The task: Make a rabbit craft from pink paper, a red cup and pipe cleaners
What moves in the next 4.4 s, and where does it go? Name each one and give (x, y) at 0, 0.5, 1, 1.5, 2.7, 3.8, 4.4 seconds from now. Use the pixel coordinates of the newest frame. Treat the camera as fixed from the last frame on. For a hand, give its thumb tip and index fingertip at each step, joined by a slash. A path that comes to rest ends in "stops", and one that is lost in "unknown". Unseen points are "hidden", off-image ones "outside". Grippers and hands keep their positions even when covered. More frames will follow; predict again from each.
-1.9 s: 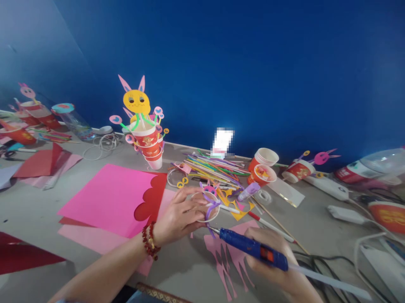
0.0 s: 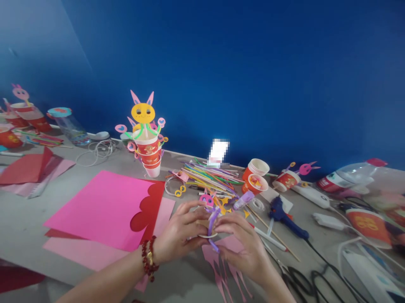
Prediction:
right hand: (217, 243)/(215, 233) (219, 245)/(217, 242) (221, 242)/(220, 242) (220, 244)/(220, 243) (220, 243)/(219, 246) (219, 243)/(216, 243) (219, 246)/(218, 248)

